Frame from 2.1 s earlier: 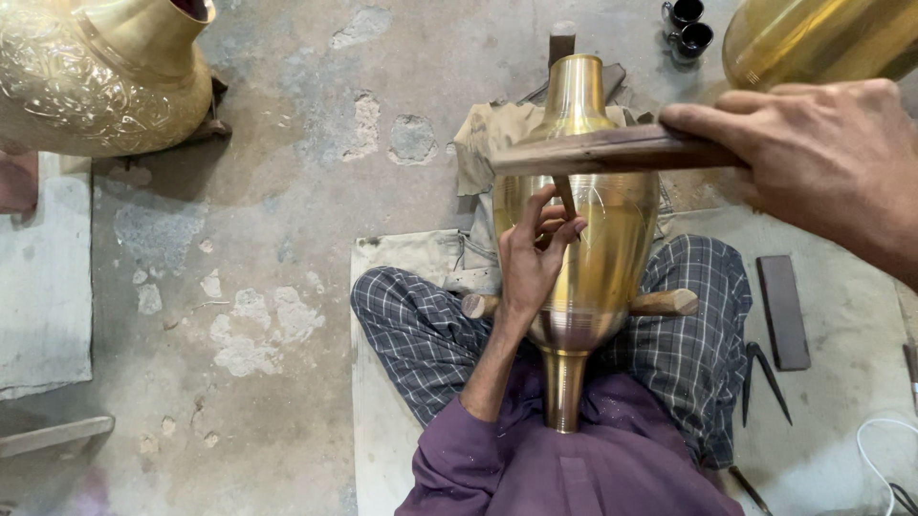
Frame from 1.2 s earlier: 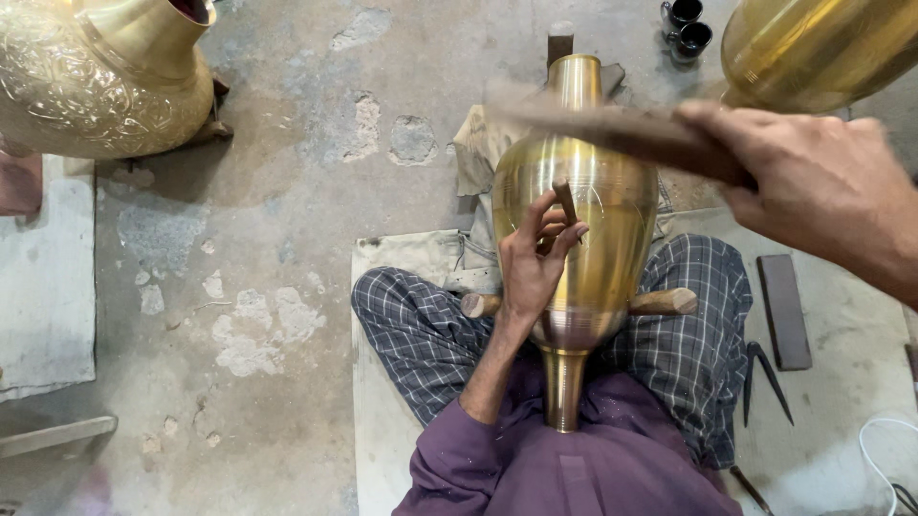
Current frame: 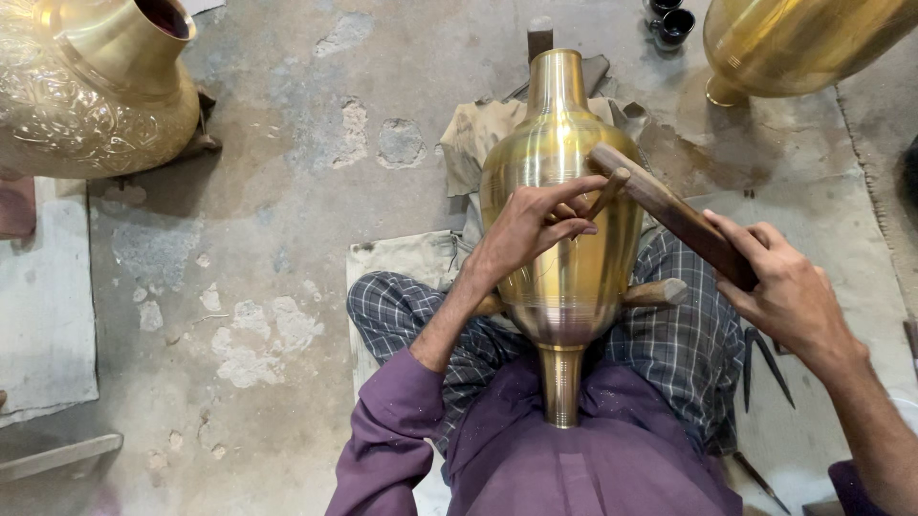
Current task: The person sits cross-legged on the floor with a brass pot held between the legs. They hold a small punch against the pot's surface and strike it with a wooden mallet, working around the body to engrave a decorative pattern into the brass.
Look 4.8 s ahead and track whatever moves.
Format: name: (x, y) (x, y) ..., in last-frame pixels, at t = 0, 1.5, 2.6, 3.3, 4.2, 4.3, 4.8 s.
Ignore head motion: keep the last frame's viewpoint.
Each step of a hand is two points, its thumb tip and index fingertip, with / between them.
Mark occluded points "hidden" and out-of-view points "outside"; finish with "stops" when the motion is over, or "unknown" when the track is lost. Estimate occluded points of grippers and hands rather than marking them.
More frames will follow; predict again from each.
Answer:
wooden mallet stick: (680, 219) (716, 211) (702, 235) (695, 257) (781, 267) (694, 261) (685, 232)
small engraving punch: (604, 199) (618, 216) (614, 231) (613, 242) (607, 247) (603, 246) (573, 213)
left hand: (590, 227)/(605, 177) (597, 241)/(623, 196) (591, 252)/(623, 210) (587, 256)/(625, 221) (580, 260)/(614, 228) (579, 262)/(611, 230) (566, 241)/(573, 196)
right hand: (714, 281)/(710, 213) (738, 278)/(756, 226) (736, 294)/(751, 251) (728, 312)/(738, 271) (728, 296)/(760, 279) (739, 303)/(755, 273) (741, 293)/(725, 227)

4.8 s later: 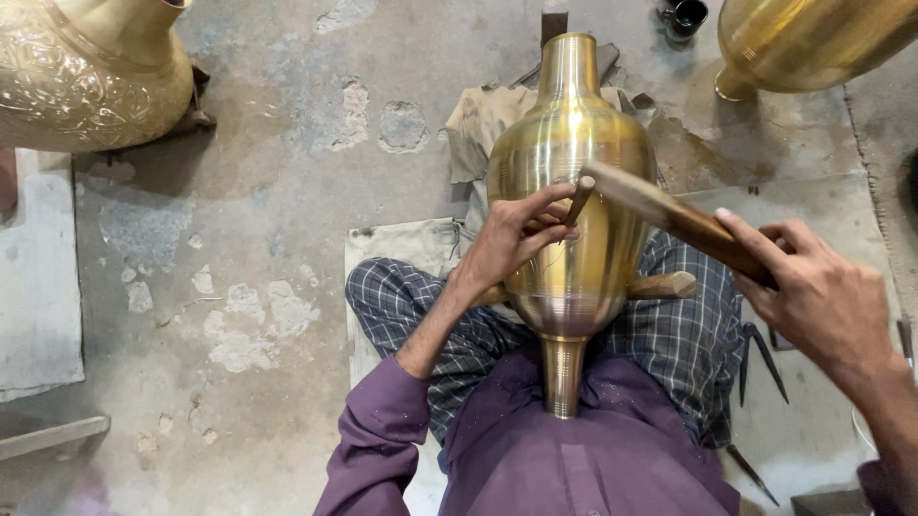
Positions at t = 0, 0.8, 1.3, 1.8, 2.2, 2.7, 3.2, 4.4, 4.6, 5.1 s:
wooden mallet stick: (688, 226) (711, 154) (741, 139) (721, 172) (673, 210) (680, 226) (682, 236) (714, 222) (694, 243) (697, 246)
small engraving punch: (578, 204) (586, 212) (587, 217) (585, 224) (588, 227) (582, 236) (579, 244) (575, 244) (581, 250) (570, 250)
left hand: (570, 232)/(579, 186) (573, 237)/(586, 192) (571, 241)/(586, 199) (568, 244)/(585, 206) (567, 250)/(586, 212) (565, 252)/(584, 217) (564, 255)/(587, 223) (560, 261)/(583, 229) (562, 266)/(583, 241) (559, 261)/(580, 232)
right hand: (742, 289)/(729, 222) (744, 225)/(749, 138) (740, 224)/(772, 135) (740, 239)/(743, 160) (752, 244)/(721, 189) (758, 254)/(726, 207) (751, 259)/(716, 212) (753, 252)/(752, 203) (749, 269)/(731, 219) (754, 259)/(719, 214)

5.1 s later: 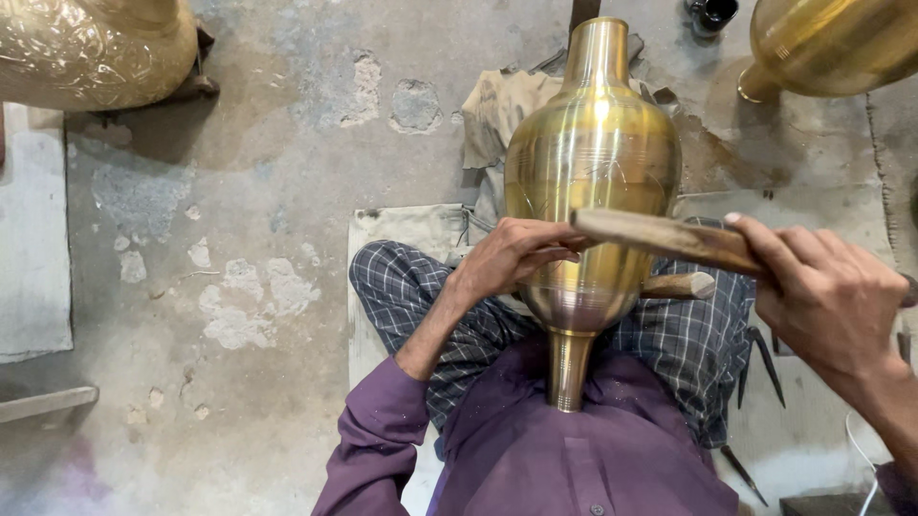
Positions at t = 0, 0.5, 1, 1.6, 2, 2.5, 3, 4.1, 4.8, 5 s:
wooden mallet stick: (710, 247) (710, 198) (690, 217) (708, 220) (701, 248) (723, 210) (695, 202) (702, 199) (762, 198) (718, 189)
small engraving punch: (581, 244) (565, 227) (572, 236) (572, 241) (566, 252) (546, 223) (547, 228) (555, 235) (442, 184) (462, 172)
left hand: (569, 254)/(593, 226) (561, 248)/(572, 211) (561, 253)/(577, 220) (560, 257)/(578, 224) (563, 263)/(576, 241) (553, 247)/(551, 207) (556, 250)/(557, 220) (554, 259)/(566, 230) (442, 159)/(460, 160) (460, 143)/(486, 156)
right hand: (766, 262)/(736, 215) (767, 241)/(748, 166) (758, 248)/(720, 189) (760, 255)/(737, 185) (800, 267)/(742, 217) (784, 251)/(767, 184) (768, 236)/(717, 180) (765, 227)/(725, 153) (733, 239)/(715, 199) (691, 218)/(678, 145)

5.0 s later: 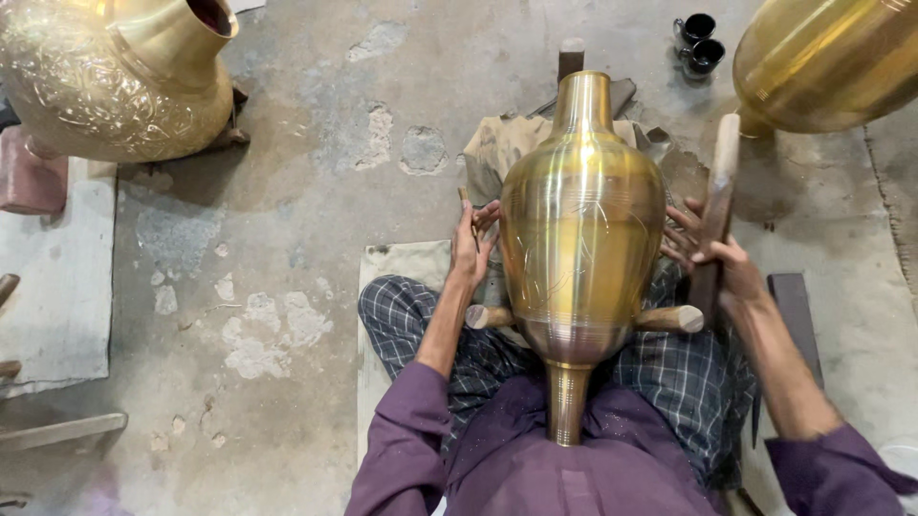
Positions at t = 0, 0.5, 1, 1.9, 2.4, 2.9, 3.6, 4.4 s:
wooden mallet stick: (714, 222) (672, 211) (697, 205) (777, 226) (699, 182) (647, 133) (627, 149) (629, 134)
small engraving punch: (468, 209) (480, 205) (491, 208) (515, 214) (537, 219) (538, 219) (538, 220) (531, 228)
left hand: (465, 183)/(491, 194) (496, 181)/(518, 183) (491, 188)/(511, 203) (538, 235)/(498, 197) (552, 241)/(529, 202) (555, 240)/(532, 200) (557, 241)/(532, 204) (552, 244)/(524, 213)
right hand: (688, 250)/(673, 180) (651, 219)/(618, 196) (679, 252)/(670, 166) (769, 281)/(780, 220) (738, 212)/(710, 151) (714, 152)/(663, 102) (667, 130)/(614, 108) (633, 134)/(564, 109)

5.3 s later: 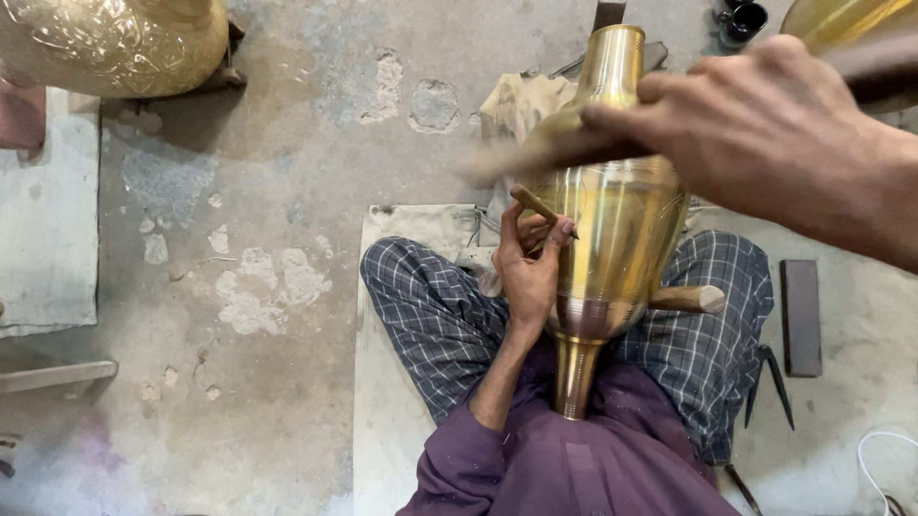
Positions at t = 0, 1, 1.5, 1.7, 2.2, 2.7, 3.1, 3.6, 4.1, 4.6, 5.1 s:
wooden mallet stick: (674, 120) (662, 125) (677, 123) (690, 123) (687, 136) (698, 137) (644, 154) (667, 167) (693, 174) (711, 154) (702, 143)
small engraving punch: (542, 209) (545, 218) (542, 218) (542, 219) (544, 221) (547, 225) (545, 228) (545, 234) (546, 234) (560, 217) (578, 209)
left hand: (566, 224)/(536, 194) (567, 230)/(542, 207) (567, 229)/(539, 206) (567, 230)/(538, 207) (567, 233)/(540, 210) (569, 233)/(543, 215) (570, 235)/(547, 223) (569, 238)/(547, 228) (569, 237)/(549, 227) (580, 231)/(559, 202) (589, 234)/(575, 196)
right hand: (666, 124)/(597, 90) (670, 147)/(617, 90) (649, 150)/(570, 104) (640, 155)/(567, 121) (653, 154)/(578, 118) (645, 164)/(595, 126) (643, 171)/(584, 133) (643, 182)/(585, 138) (655, 194)/(599, 146) (738, 163)/(677, 117) (757, 175)/(723, 104)

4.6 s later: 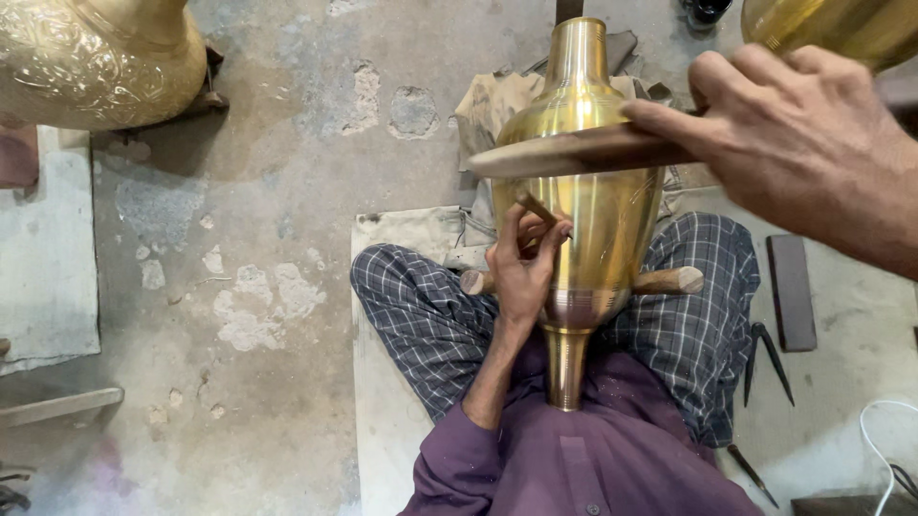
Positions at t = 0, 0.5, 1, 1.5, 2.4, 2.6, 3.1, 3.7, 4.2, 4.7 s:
wooden mallet stick: (681, 139) (672, 128) (670, 125) (671, 139) (673, 163) (677, 170) (677, 169) (638, 187) (644, 199) (646, 205)
small engraving punch: (542, 212) (559, 203) (561, 204) (557, 207) (553, 220) (557, 228) (555, 229) (552, 236) (552, 243) (554, 248)
left hand: (563, 224)/(540, 198) (573, 227)/(555, 190) (573, 227)/(558, 190) (573, 230)/(554, 194) (571, 238)/(549, 205) (571, 234)/(553, 208) (571, 240)/(551, 215) (574, 244)/(551, 224) (573, 251)/(555, 237) (574, 250)/(557, 236)
right hand: (708, 146)/(644, 104) (729, 155)/(688, 89) (716, 148)/(680, 97) (718, 148)/(674, 101) (720, 160)/(671, 123) (709, 165)/(650, 137) (705, 172)/(648, 139) (700, 187)/(654, 151) (694, 202)/(656, 167) (713, 204)/(673, 170)

